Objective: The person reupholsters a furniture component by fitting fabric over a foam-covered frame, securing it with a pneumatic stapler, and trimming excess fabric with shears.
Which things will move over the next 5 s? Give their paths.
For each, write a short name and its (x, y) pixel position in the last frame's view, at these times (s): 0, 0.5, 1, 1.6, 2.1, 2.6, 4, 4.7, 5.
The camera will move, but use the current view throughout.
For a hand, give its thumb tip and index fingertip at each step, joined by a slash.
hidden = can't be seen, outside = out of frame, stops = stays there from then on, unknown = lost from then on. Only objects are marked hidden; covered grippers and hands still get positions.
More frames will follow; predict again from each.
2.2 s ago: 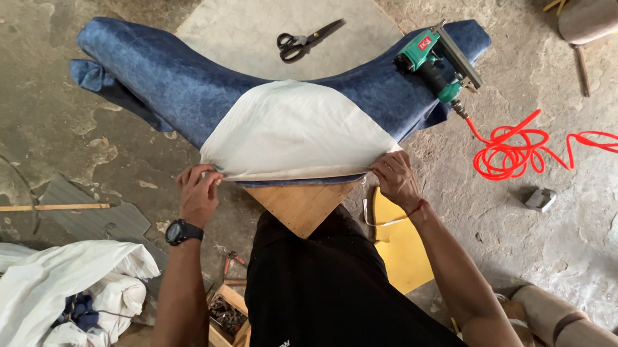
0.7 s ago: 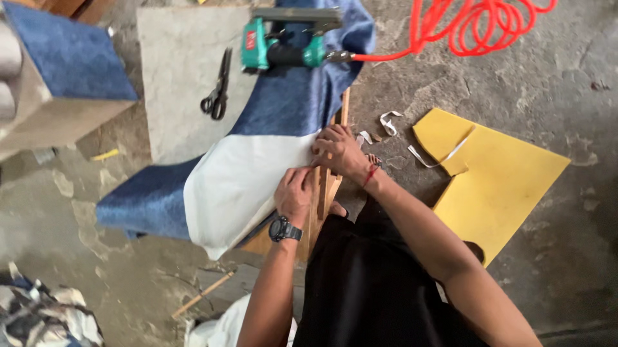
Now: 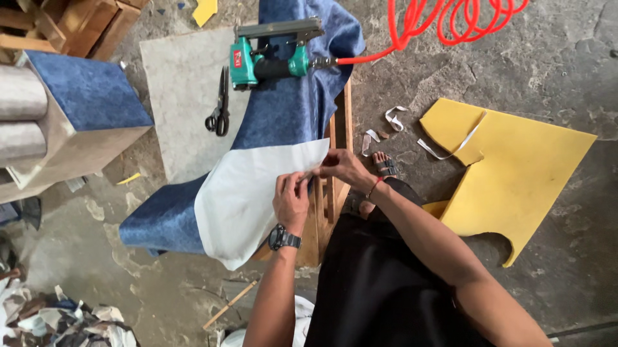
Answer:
white fabric piece: (249, 196) (255, 190) (253, 193) (247, 193) (245, 192) (237, 196) (239, 198) (245, 198) (244, 194)
green pneumatic stapler: (273, 55) (273, 55) (273, 55) (273, 55) (273, 55) (273, 55) (273, 55) (289, 80) (390, 145)
left hand: (305, 178)/(302, 172) (221, 202)/(204, 206) (201, 198)/(198, 205) (189, 203)/(188, 208) (186, 198)/(186, 204) (291, 184)/(302, 174) (299, 193)/(309, 168) (302, 194)/(308, 169) (302, 191)/(311, 163)
right hand: (317, 168)/(318, 161) (310, 168)/(314, 162) (309, 171)/(311, 166) (305, 173)/(308, 168) (304, 173)/(308, 170) (306, 171)/(309, 170) (310, 168)/(313, 166) (287, 101)/(289, 70) (374, 157)/(386, 143)

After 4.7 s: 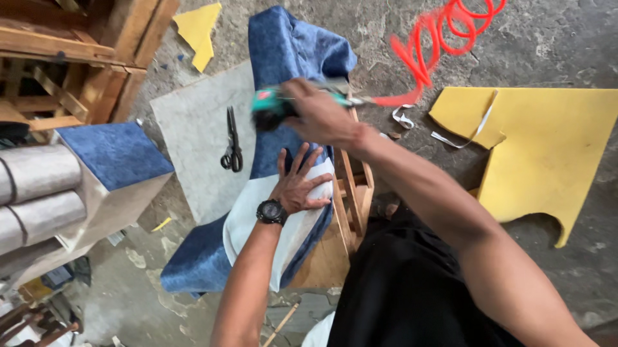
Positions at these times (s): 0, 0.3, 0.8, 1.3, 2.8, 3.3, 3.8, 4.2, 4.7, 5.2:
white fabric piece: (275, 220) (273, 216) (279, 215) (277, 216) (266, 214) (268, 214) (284, 214) (283, 207) (271, 204) (279, 224)
green pneumatic stapler: (290, 104) (401, 138) (370, 169) (367, 170) (273, 99) (257, 101) stops
left hand: (327, 205)/(328, 180) (326, 202)/(329, 174) (329, 199)/(328, 174) (329, 202)/(331, 174) (293, 240)/(290, 241) (299, 242)/(298, 240) (292, 255)/(284, 263) (291, 255)/(280, 264) (272, 270)/(267, 264) (287, 272)/(280, 266)
right hand: (290, 124)/(286, 96) (386, 154)/(395, 138) (369, 186)/(363, 175) (364, 189)/(359, 173) (283, 136)/(262, 110) (335, 179)/(332, 180) (323, 189)/(332, 186) (312, 216)/(316, 209) (279, 247)/(279, 244) (282, 297)/(284, 289)

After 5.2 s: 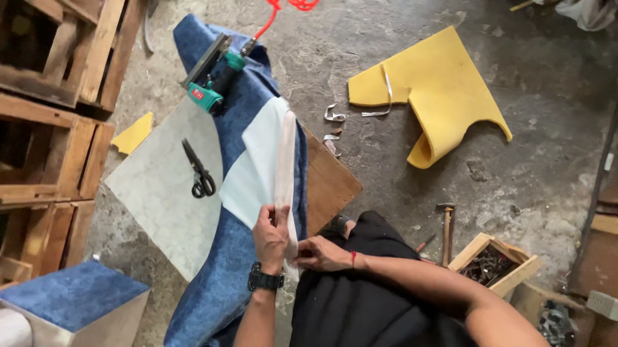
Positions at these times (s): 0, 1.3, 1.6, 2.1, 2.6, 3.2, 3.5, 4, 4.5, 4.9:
white fabric piece: (264, 169) (272, 208) (261, 214) (258, 194) (268, 175) (275, 162) (277, 161) (275, 159) (268, 163) (255, 168)
green pneumatic stapler: (214, 74) (214, 74) (214, 74) (214, 74) (214, 74) (214, 74) (214, 74) (214, 74) (214, 74) (198, 31)
left hand: (286, 202)/(279, 209) (233, 238)/(227, 241) (207, 250)/(197, 242) (220, 228)/(219, 207) (294, 232)/(298, 212) (295, 219)/(301, 199) (297, 218)/(302, 198) (295, 223)/(303, 217) (280, 232)/(284, 220) (204, 56)/(221, 49)
right hand: (297, 260)/(297, 256) (313, 271)/(311, 269) (300, 274)/(298, 273) (296, 257)/(295, 257) (291, 243)/(293, 239) (297, 227)/(297, 225) (298, 225)/(298, 223) (296, 227)/(297, 226) (293, 240)/(292, 238) (286, 242)/(287, 242)

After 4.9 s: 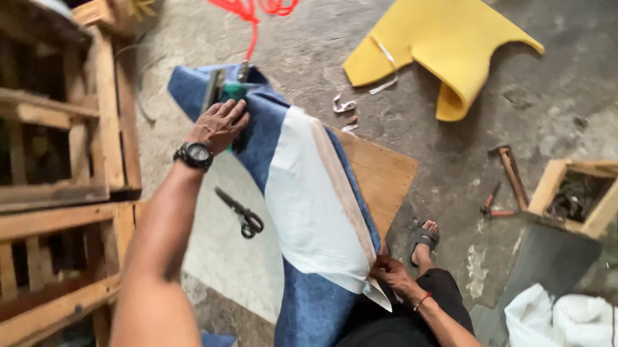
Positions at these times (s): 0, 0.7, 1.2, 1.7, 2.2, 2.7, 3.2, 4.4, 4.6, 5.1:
white fabric piece: (314, 207) (338, 168) (351, 174) (354, 162) (348, 163) (328, 131) (323, 130) (309, 241) (304, 237) (304, 226)
green pneumatic stapler: (224, 108) (311, 160) (405, 172) (405, 164) (399, 165) (401, 169) (401, 174) (298, 270) (302, 272) (275, 278)
left hand: (235, 127)/(247, 115) (309, 175)/(322, 152) (414, 194)/(398, 181) (409, 186)/(395, 166) (400, 184)/(386, 164) (403, 190)/(390, 170) (403, 191)/(390, 172) (302, 281)/(296, 264) (303, 282)/(297, 267) (274, 286)/(272, 267)
right hand: (371, 272)/(372, 272) (390, 212)/(389, 211) (397, 196)/(398, 193) (398, 179)/(396, 170) (387, 177)/(392, 170) (387, 176)/(387, 174) (391, 182)/(390, 177) (337, 263)/(332, 233) (342, 268)/(336, 235) (295, 215)/(273, 200)

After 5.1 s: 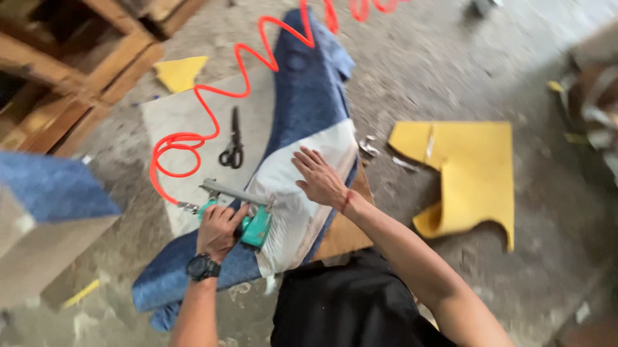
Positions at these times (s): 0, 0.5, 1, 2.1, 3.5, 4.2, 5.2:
white fabric piece: (299, 198) (332, 190) (355, 202) (305, 176) (319, 185) stops
green pneumatic stapler: (238, 214) (239, 246) (234, 243) (230, 254) (241, 247) stops
left hand: (236, 222)/(248, 206) (237, 251)/(235, 234) (234, 245)/(232, 235) (219, 272)/(215, 254) (318, 250)/(310, 252) (293, 230)/(290, 233) (283, 229)/(283, 231)
right hand: (298, 183)/(294, 157) (367, 174)/(350, 176) (377, 159)/(365, 164) (330, 226)/(312, 215) (354, 160)/(353, 153) (327, 132)/(327, 126) (335, 146)/(324, 133)

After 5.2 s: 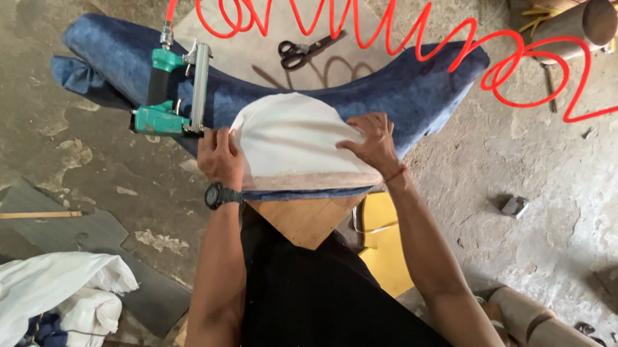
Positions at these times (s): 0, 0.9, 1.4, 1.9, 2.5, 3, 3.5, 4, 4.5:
white fabric piece: (297, 145) (306, 146) (309, 146) (314, 146) (308, 144) (306, 143) (331, 134) (334, 132) (311, 132)
left hand: (230, 130)/(229, 131) (227, 130)/(228, 128) (230, 130)/(230, 129) (226, 122)/(223, 125) (224, 127)/(222, 127) (223, 128)/(221, 128) (253, 128)/(247, 116) (241, 165)/(231, 163) (237, 154)/(230, 154)
right hand: (341, 145)/(350, 128) (370, 141)/(375, 130) (375, 143)/(380, 135) (392, 141)/(397, 136) (388, 173)/(387, 166) (383, 164)/(378, 163) (347, 152)/(349, 143) (265, 125)/(257, 105) (265, 107)/(269, 104)

